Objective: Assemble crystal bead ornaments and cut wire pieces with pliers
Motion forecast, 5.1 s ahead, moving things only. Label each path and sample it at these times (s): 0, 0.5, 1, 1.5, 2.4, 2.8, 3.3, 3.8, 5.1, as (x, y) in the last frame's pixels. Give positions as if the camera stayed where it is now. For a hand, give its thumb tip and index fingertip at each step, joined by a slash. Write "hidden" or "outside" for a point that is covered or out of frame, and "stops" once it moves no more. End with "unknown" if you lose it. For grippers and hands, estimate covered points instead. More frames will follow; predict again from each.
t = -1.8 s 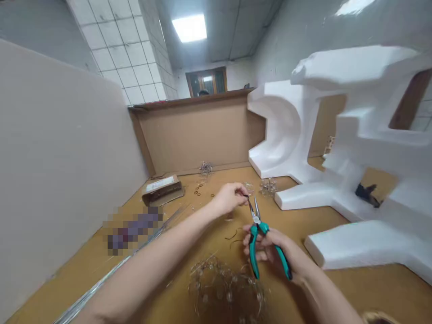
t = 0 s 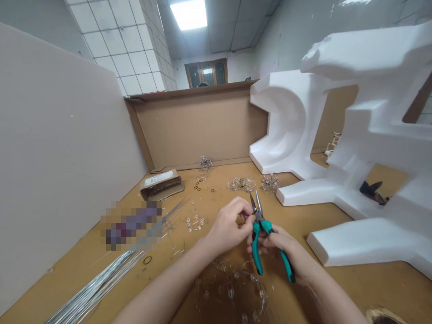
teal-handled needle-nose pliers: (261, 224) (261, 226) (255, 228) (253, 231) (262, 221) (259, 222) (260, 221) (269, 221) (256, 226)
small dark wire piece: (254, 212) (253, 213) (248, 216) (242, 217) (249, 208) (249, 209) (249, 209) (254, 209) (244, 214)
left hand: (251, 219)/(252, 221) (254, 214)/(248, 212) (251, 218)/(245, 224) (244, 220)/(244, 224) (249, 211)/(247, 212) (251, 210)/(249, 212) (250, 212)/(251, 214) (248, 212)/(249, 214) (250, 211)/(246, 213)
right hand: (262, 242)/(252, 237) (267, 244)/(253, 227) (260, 240)/(244, 242) (258, 249)/(248, 248) (260, 234)/(254, 233) (257, 234)/(254, 232) (259, 237)/(254, 234) (272, 236)/(261, 234) (259, 240)/(251, 237)

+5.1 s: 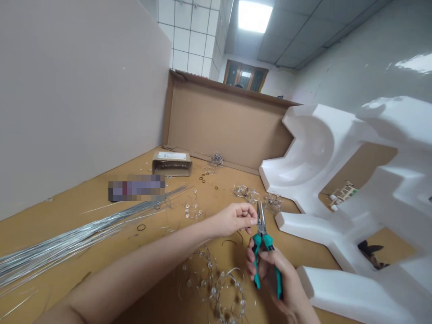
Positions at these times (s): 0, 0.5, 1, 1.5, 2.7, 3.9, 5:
teal-handled needle-nose pliers: (263, 238) (260, 237) (271, 235) (285, 235) (267, 239) (272, 233) (275, 237)
small dark wire piece: (258, 223) (257, 223) (261, 240) hidden (215, 226) stops
small dark wire piece: hidden hidden hidden hidden (209, 174) (255, 242) (262, 251)
left hand: (263, 222)/(256, 223) (259, 221)/(256, 223) (261, 243)/(261, 248) (241, 225)/(238, 226) (213, 178)/(212, 176) (256, 245)/(251, 243) (268, 265)/(259, 263)
right hand: (262, 253)/(254, 247) (258, 254)/(249, 240) (274, 246)/(267, 243) (286, 245)/(278, 234) (274, 244)/(265, 231) (262, 241)/(260, 225) (261, 246)/(261, 233)

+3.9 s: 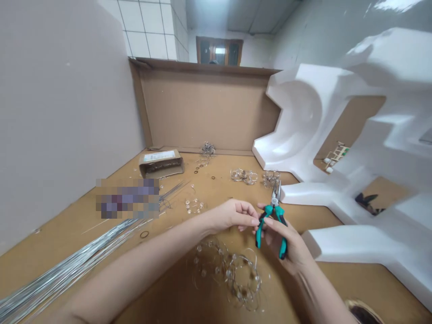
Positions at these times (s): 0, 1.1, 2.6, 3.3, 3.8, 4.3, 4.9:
teal-handled needle-nose pliers: (274, 209) (278, 212) (260, 236) (257, 234) (259, 234) (260, 233) (260, 224)
small dark wire piece: (259, 222) (268, 228) (251, 228) (249, 224) (249, 225) (249, 224) (250, 219)
left hand: (260, 225)/(256, 223) (275, 241)/(267, 241) (254, 229)/(264, 220) (251, 227)/(259, 221) (253, 227)/(261, 223) (253, 228)/(261, 223) (253, 216)/(248, 219)
right hand: (265, 219)/(261, 204) (265, 224)/(264, 212) (264, 261)/(249, 250) (258, 259)/(252, 247) (259, 258)/(252, 246) (254, 250)/(253, 245) (253, 232)/(253, 230)

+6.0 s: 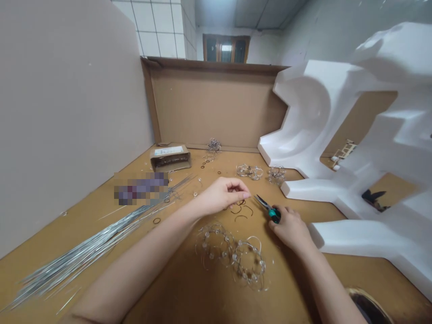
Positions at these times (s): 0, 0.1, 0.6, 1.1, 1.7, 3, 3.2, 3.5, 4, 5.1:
teal-handled needle-nose pliers: (273, 212) (270, 215) (266, 222) stops
crystal bead wire ornament: (232, 254) (232, 254) (232, 254) (232, 254) (232, 254) (230, 272) (227, 271) (228, 276) (233, 277) (232, 279)
small dark wire piece: (247, 198) (246, 201) (258, 210) (252, 215) (250, 230) (231, 260) (230, 259) (230, 260) (230, 261) (229, 252)
left hand: (252, 196)/(249, 198) (253, 197)/(250, 200) (259, 211)/(259, 212) (252, 218)/(254, 219) (251, 233)/(252, 231) unknown
right hand: (274, 221)/(273, 209) (270, 222)/(270, 211) (266, 211)/(259, 202) (267, 214)/(265, 201) (248, 240)/(247, 228) (236, 262)/(233, 274) (233, 260)/(230, 269) (236, 258)/(233, 268) (234, 259)/(232, 268) (228, 257)/(235, 261)

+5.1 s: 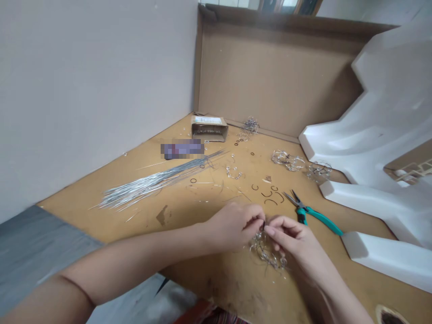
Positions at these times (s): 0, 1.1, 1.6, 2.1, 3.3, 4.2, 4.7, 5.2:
crystal bead wire ornament: (265, 246) (264, 255) (264, 252) (269, 256) (273, 260) (263, 235) (258, 246) (262, 249)
left hand: (260, 222)/(262, 228) (261, 223)/(259, 228) (260, 225)/(261, 226) (259, 232)/(261, 234) (264, 239)/(269, 226) (256, 216)/(257, 219) (253, 220)/(255, 226) (260, 221)/(260, 225)
right hand: (265, 227)/(268, 233) (262, 229)/(261, 225) (264, 226)/(263, 227) (267, 223)/(268, 225) (269, 228)/(271, 231) (274, 230)/(274, 234) (270, 236)/(276, 240) (271, 228)/(272, 220)

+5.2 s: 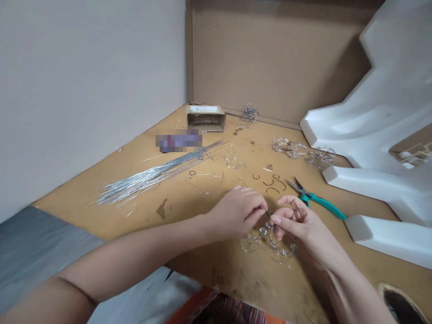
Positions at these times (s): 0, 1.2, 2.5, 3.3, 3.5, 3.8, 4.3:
crystal bead wire ornament: (266, 238) (266, 223) (268, 231) (276, 231) (276, 233) (275, 234) (271, 229)
left hand: (263, 210)/(262, 214) (261, 197)/(262, 197) (263, 211)/(266, 213) (270, 226)/(276, 206) (267, 226)/(268, 219) (272, 224)/(272, 210) (276, 224)/(274, 213)
right hand: (274, 217)/(275, 209) (272, 206)/(273, 206) (272, 212)/(271, 212) (270, 216)/(277, 215) (272, 215)/(278, 215) (272, 218)/(279, 217) (281, 210)/(280, 213)

